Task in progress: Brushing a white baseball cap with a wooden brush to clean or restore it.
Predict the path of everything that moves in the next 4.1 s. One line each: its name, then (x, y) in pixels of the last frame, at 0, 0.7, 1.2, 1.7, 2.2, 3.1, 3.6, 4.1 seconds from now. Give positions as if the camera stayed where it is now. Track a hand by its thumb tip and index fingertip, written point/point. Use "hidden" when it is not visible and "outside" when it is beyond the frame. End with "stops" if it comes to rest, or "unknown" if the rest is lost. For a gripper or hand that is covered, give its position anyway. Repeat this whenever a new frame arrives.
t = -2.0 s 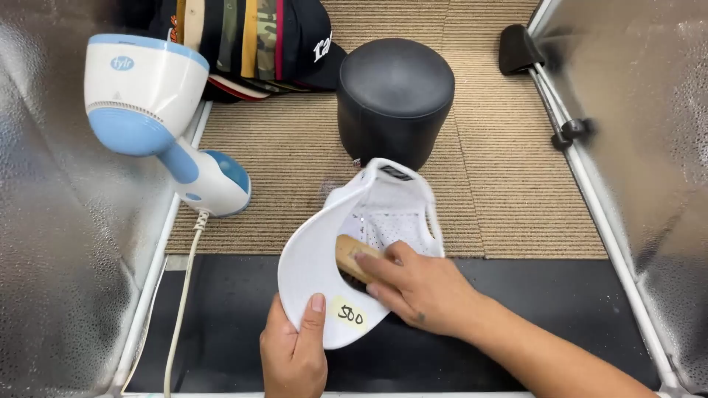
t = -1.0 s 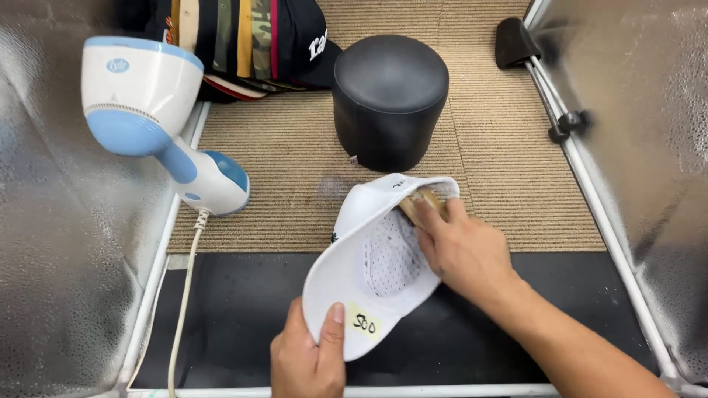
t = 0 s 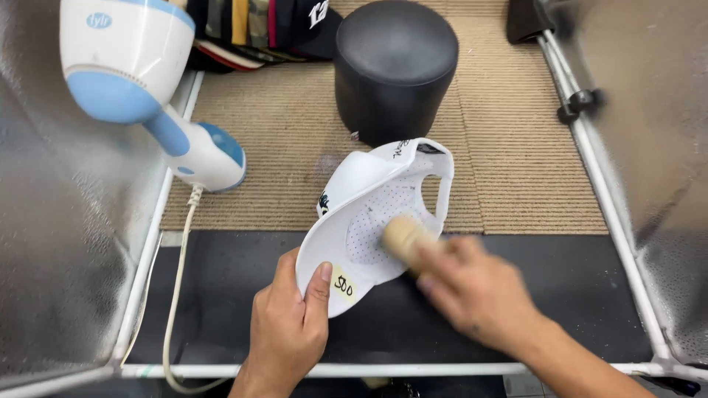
white baseball cap with rooster: (371, 221) (376, 223) (403, 198) (408, 191) (402, 187) (416, 185) (432, 178) (433, 180)
wooden brush: (409, 243) (392, 236) (438, 226) (374, 267) (373, 241) (384, 245) (441, 214) (386, 253)
left hand: (323, 272)/(313, 252) (331, 267)/(321, 247) (362, 215)/(369, 224) (377, 155)/(383, 153) (376, 160)/(379, 168) (397, 150)/(406, 129) (417, 166)/(423, 133) (416, 153)/(418, 146)
right hand: (425, 287)/(419, 249) (399, 267)/(388, 223) (453, 251)/(445, 220) (399, 291)/(372, 265) (397, 262)/(377, 237) (404, 266)/(404, 251) (441, 250)/(435, 220) (406, 274)/(385, 248)

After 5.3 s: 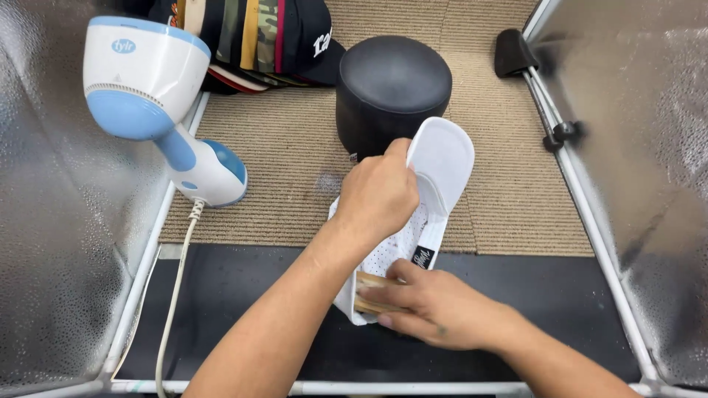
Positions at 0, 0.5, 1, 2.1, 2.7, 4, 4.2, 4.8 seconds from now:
white baseball cap with rooster: (418, 216) (412, 215) (407, 199) (390, 228) (390, 227) (378, 229) (386, 226) (378, 231)
wooden brush: (378, 295) (420, 217) (385, 229) (389, 251) (371, 259) (407, 236) (348, 274) (392, 233)
left hand: (399, 171)/(405, 151) (399, 173)/(402, 152) (391, 149)/(390, 151) (374, 164)/(388, 167) (371, 169)/(380, 168) (358, 165)/(363, 147) stops
right hand: (382, 317)/(365, 297) (417, 250)/(409, 221) (402, 260)/(390, 234) (407, 276)/(399, 255) (388, 285)/(377, 262) (423, 267)/(416, 242) (366, 293)/(357, 275) (414, 265)/(403, 238)

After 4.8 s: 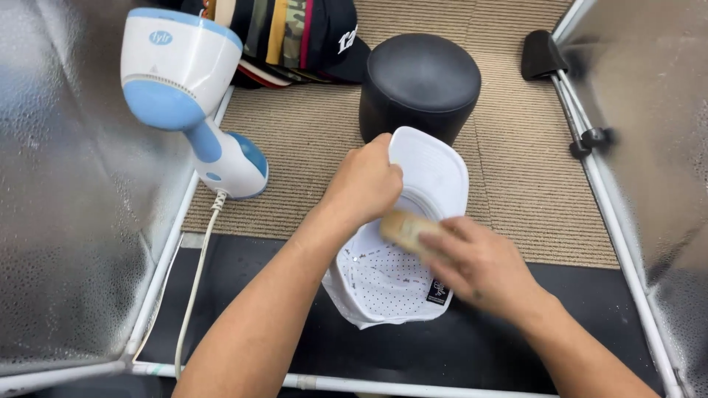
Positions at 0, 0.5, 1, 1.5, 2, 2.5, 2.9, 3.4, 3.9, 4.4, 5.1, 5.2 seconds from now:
white baseball cap with rooster: (398, 232) (403, 227) (409, 228) (422, 224) (410, 227) (414, 225) (417, 224) (417, 225) (408, 221) stops
wooden brush: (412, 234) (418, 266) (417, 223) (399, 260) (423, 231) (417, 234) (395, 247) (392, 269) (424, 240) (423, 282) (383, 278) (406, 237)
left hand: (387, 166)/(389, 148) (384, 162)/(393, 168) (416, 159)/(423, 156) (420, 165)/(418, 143) (413, 166)/(411, 148) (410, 172)/(418, 160) (405, 168)/(414, 160) (405, 167)/(411, 162) (398, 164)/(402, 154) (398, 159)/(402, 150) (396, 163)/(401, 161) (395, 165)/(401, 162)
right hand: (432, 267)/(422, 240) (435, 292)/(430, 272) (427, 251)/(432, 233) (411, 283)/(409, 266) (437, 267)/(436, 250) (411, 258)/(414, 239) (409, 277)/(400, 251) (408, 290)/(400, 268) (436, 271)/(435, 249) (440, 297)/(442, 286) (395, 305)/(383, 280) (409, 263)/(407, 237)

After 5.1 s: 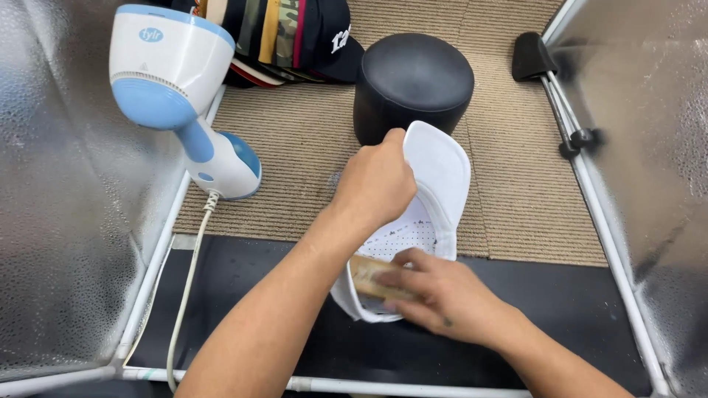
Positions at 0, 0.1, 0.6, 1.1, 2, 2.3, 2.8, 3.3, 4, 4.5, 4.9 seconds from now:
white baseball cap with rooster: (409, 223) (405, 221) (411, 226) (412, 223) (409, 222) (407, 224) (409, 224) (407, 223) (414, 223) (420, 219) (446, 217)
wooden brush: (378, 279) (401, 238) (402, 276) (402, 276) (402, 276) (402, 276) (402, 276) (402, 276) (382, 285) (380, 282) (400, 280)
left hand: (392, 164)/(397, 162) (391, 166)/(397, 162) (390, 170)/(393, 154) (391, 171)/(391, 156) (389, 172)/(390, 155) (389, 171)/(390, 157) (392, 172)/(393, 155) (389, 168)/(389, 153) (390, 170)/(391, 153) (391, 167)/(393, 149) (417, 190)/(424, 149)
right hand: (391, 306)/(379, 281) (405, 264)/(403, 237) (409, 243)/(413, 238) (402, 225)/(405, 226) (406, 234)/(409, 232) (404, 235)/(409, 232) (406, 224)/(408, 223) (411, 212)/(426, 214) (383, 295)/(372, 266) (404, 313)/(398, 285) (418, 304)/(402, 262)

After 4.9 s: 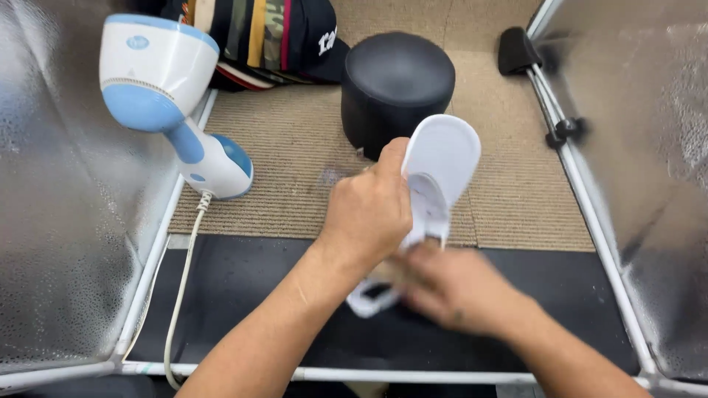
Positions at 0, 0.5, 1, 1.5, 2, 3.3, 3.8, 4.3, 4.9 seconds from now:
white baseball cap with rooster: (426, 207) (423, 203) (379, 203) (385, 217) (399, 227) (412, 226) (361, 212) (372, 195) (388, 233)
wooden brush: (389, 272) (374, 290) (458, 216) (428, 155) (422, 205) (381, 221) (514, 206) (530, 201) (530, 201)
left hand: (397, 182)/(401, 142) (387, 178)/(385, 146) (358, 256)/(321, 244) (345, 259)/(346, 247) (364, 281)/(366, 266) (364, 283)/(365, 256) (292, 259)/(295, 235) (347, 309)/(369, 267) (335, 172)/(349, 154)
right hand: (406, 293)/(390, 254) (373, 311)/(364, 283) (468, 235)/(475, 193) (430, 190)/(444, 147) (420, 215)/(427, 200) (400, 250)/(385, 230) (537, 200)/(522, 206) (477, 156)/(446, 157) (437, 168)/(425, 138)

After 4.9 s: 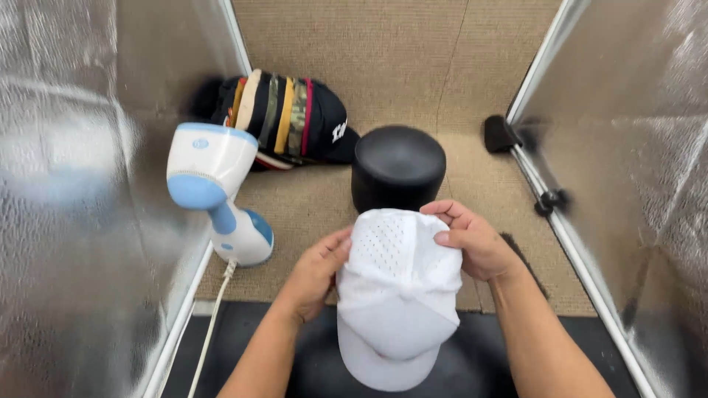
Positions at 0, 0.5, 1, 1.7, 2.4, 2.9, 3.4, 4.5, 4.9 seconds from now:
white baseball cap with rooster: (396, 296) (407, 159) (402, 167) (408, 306) (408, 351) (401, 344) (402, 353) (403, 351) (404, 358)
left hand: (349, 242)/(359, 226) (369, 113)/(372, 97) (360, 131)/(363, 121) (330, 236)/(333, 220) (343, 384)/(333, 353) (333, 374)/(330, 365) (335, 384)/(336, 374) (346, 383)/(335, 375) (349, 394)/(338, 376)
right hand: (435, 237)/(424, 211) (439, 105)/(444, 92) (421, 131)/(422, 123) (425, 225)/(421, 209) (431, 260)/(416, 240) (417, 247)/(406, 245) (475, 296)/(464, 262) (479, 312)/(481, 289) (482, 322)/(486, 302)

